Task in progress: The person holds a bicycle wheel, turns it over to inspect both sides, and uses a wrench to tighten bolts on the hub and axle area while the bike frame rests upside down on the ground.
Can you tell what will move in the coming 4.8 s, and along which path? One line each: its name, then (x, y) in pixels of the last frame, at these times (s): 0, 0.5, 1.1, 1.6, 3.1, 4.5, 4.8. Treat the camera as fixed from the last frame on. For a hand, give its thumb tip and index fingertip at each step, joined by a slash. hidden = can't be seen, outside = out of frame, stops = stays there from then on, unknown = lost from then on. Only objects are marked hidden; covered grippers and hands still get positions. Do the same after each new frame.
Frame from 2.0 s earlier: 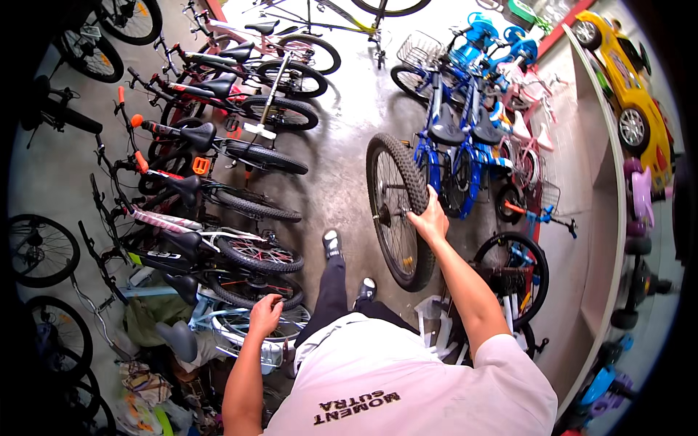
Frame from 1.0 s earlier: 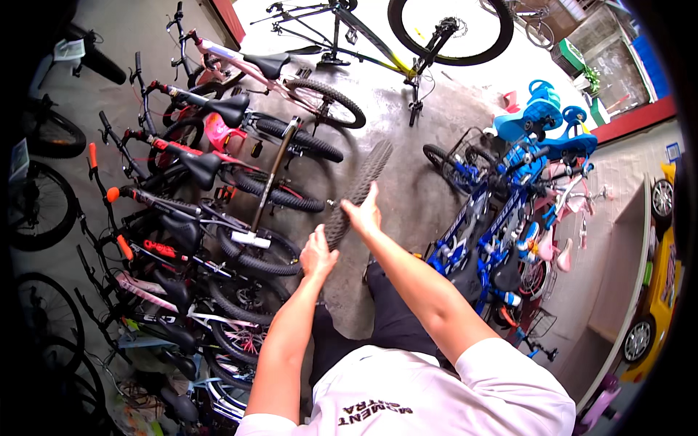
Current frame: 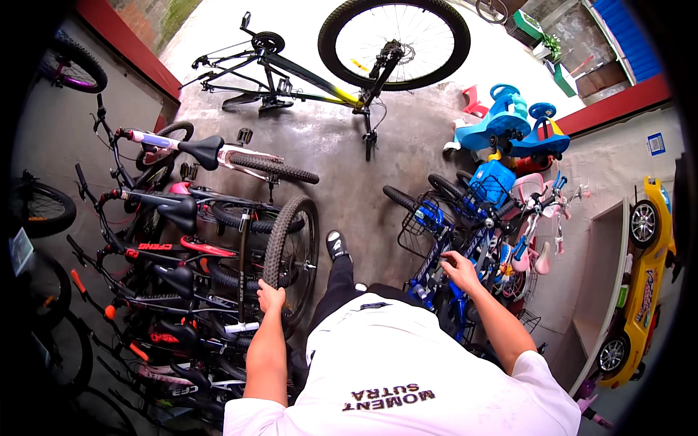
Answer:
loose bicycle wheel with knobby tire: (292, 264) (291, 249) (288, 221) (275, 173) hidden hidden hidden
left hand: (282, 291)/(259, 282) (272, 263)/(255, 259) (304, 219)/(296, 224) (274, 147)/(268, 149) (286, 85)/(288, 83) (288, 91)/(286, 91) (288, 88)/(287, 90)
right hand: (442, 264)/(443, 257) (447, 227)/(446, 225) (424, 113)/(422, 116) (409, 92)/(410, 97) (437, 6)/(422, 21) (440, 0)/(430, 21) outside/(432, 23)

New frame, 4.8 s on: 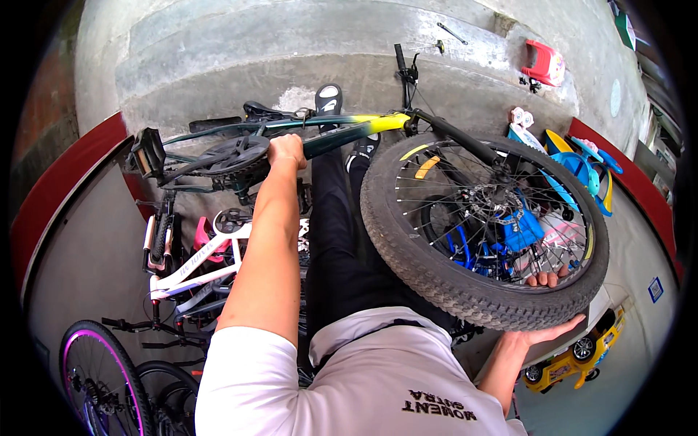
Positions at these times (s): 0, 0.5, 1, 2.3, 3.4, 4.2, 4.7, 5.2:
green and yellow bicycle without rear wheel: (338, 138) (337, 139) (339, 138) (354, 17) outside outside outside outside
left hand: (295, 159)/(293, 151) (295, 159)/(292, 153) (298, 159)/(295, 153) (266, 84)/(237, 60) outside outside outside outside

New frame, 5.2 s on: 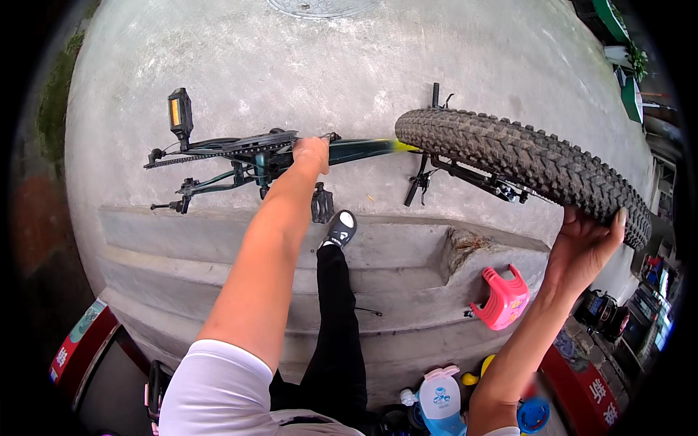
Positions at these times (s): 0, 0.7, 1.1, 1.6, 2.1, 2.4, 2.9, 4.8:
green and yellow bicycle without rear wheel: (360, 149) (363, 141) (367, 146) (331, 146) stops
left hand: (322, 170)/(319, 149) (314, 148)/(320, 137) (323, 147)/(328, 133) (312, 232)/(311, 198) (174, 267)/(160, 235) (155, 250)/(146, 221) (142, 231)/(142, 220) outside/(339, 428)
right hand: (623, 216)/(610, 188) (617, 152)/(601, 143) (618, 183)/(601, 166) (465, 240)/(468, 227) (416, 355)/(415, 348) (326, 391)/(328, 387) (254, 398)/(255, 392) (227, 405)/(224, 399)

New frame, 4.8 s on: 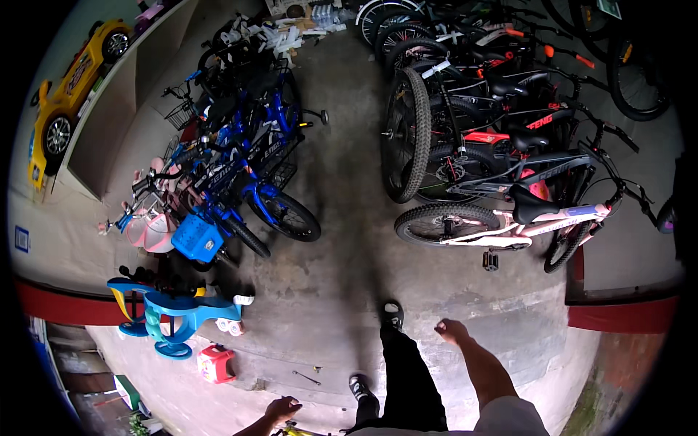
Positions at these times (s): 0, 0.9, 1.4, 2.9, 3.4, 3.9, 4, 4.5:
loose bicycle wheel with knobby tire: (406, 135) (406, 135) (395, 131) (344, 25) (343, 25) (340, 34) stops
left hand: (301, 405)/(296, 401) (260, 219)/(260, 216) (274, 123)/(276, 122) (287, 20)/(284, 23) (328, 32)/(329, 31) (330, 46)/(331, 45) stops
right hand: (434, 330)/(439, 328) (417, 151)/(429, 139) (397, 129)/(419, 122) (346, 24)/(356, 22) (343, 12)/(351, 12) (335, 7)/(346, 7) (331, 6)/(341, 6) (328, 6)/(338, 5)

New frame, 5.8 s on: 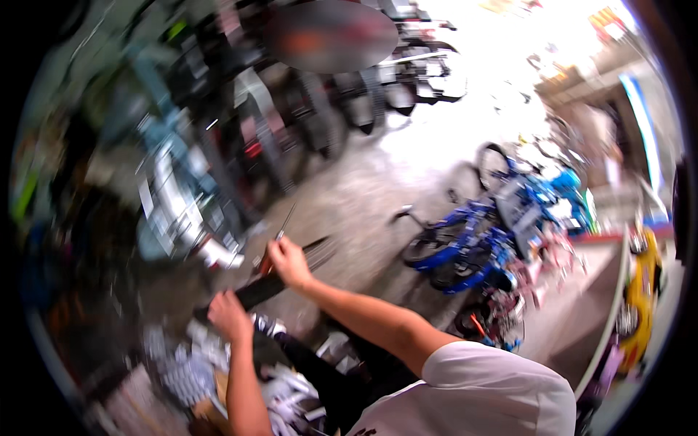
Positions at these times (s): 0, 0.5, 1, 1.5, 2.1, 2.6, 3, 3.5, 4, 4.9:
loose bicycle wheel with knobby tire: (262, 288) (302, 253) (366, 198) (516, 80) (544, 47) (545, 46) (539, 41) (536, 42) (536, 38) (524, 48)
red-handled screwdriver: (280, 234) (471, 301) (445, 313) (524, 185) (550, 147) (559, 135) (555, 139) (542, 124) (551, 108) (523, 90)
left hand: (249, 308)/(231, 290) (289, 277)/(277, 256) (355, 198)/(341, 176) (501, 67)/(497, 51) (537, 35)/(534, 27) (545, 32)/(540, 26) (537, 28)/(535, 24) (535, 30)/(532, 25) (535, 25)/(533, 21) (524, 38)/(524, 36)
right hand: (274, 246)/(278, 251) (466, 314)/(469, 313) (436, 325)/(440, 331) (509, 201)/(511, 209) (539, 155)/(540, 163) (554, 142)/(555, 149) (550, 144)/(552, 152) (539, 128)/(538, 134) (548, 113)/(547, 116) (516, 90)/(516, 92)

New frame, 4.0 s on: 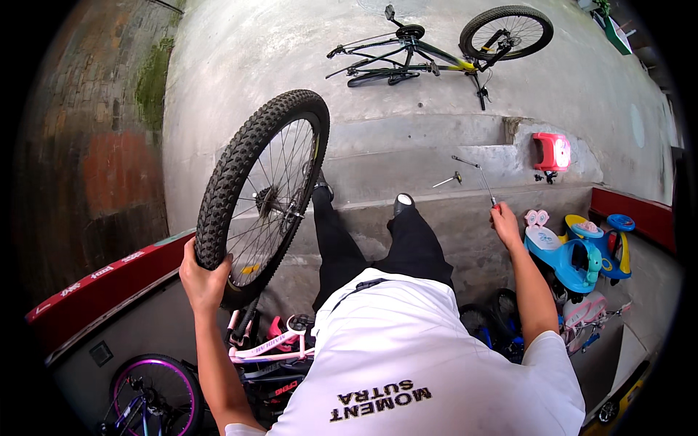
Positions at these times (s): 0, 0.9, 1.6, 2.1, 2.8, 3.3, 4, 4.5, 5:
loose bicycle wheel with knobby tire: (265, 198) (287, 111) (333, 87) (362, 93) (386, 110) (382, 102) (378, 109) (370, 139) (368, 143)
red-handled screwdriver: (492, 198) (414, 213) (386, 227) (337, 177) (381, 174) (393, 176) (393, 176) (393, 176) hidden
left hand: (226, 256)/(204, 238) (252, 119)/(245, 101) (308, 90)/(307, 74) (344, 90)/(349, 75) (362, 99)/(375, 79) (370, 102)/(379, 90) (380, 88)/(381, 93) (379, 112)/(379, 114) (383, 107)/(379, 109)
right hand: (491, 211)/(493, 214) (405, 223)/(410, 232) (379, 226)/(377, 233) (329, 182)/(327, 188) (373, 177)/(375, 182) (369, 133)/(374, 129) (372, 135)/(373, 133) (369, 143)/(371, 141) (370, 144)/(371, 143)

